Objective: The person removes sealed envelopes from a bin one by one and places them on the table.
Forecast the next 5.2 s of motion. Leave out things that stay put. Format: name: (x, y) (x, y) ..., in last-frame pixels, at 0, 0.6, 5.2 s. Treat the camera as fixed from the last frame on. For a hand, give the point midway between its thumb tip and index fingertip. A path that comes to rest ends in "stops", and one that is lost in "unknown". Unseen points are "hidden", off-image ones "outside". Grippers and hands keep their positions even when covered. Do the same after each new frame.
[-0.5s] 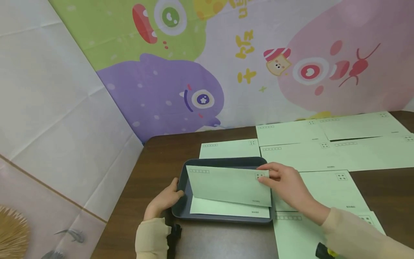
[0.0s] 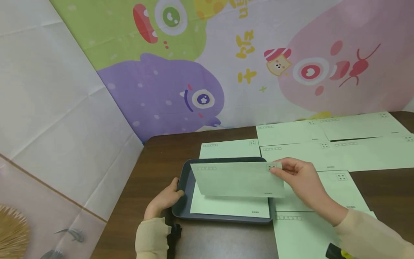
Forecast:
pale green envelope: (239, 179) (269, 181) (391, 191)
right hand: (265, 165) (298, 149) unknown

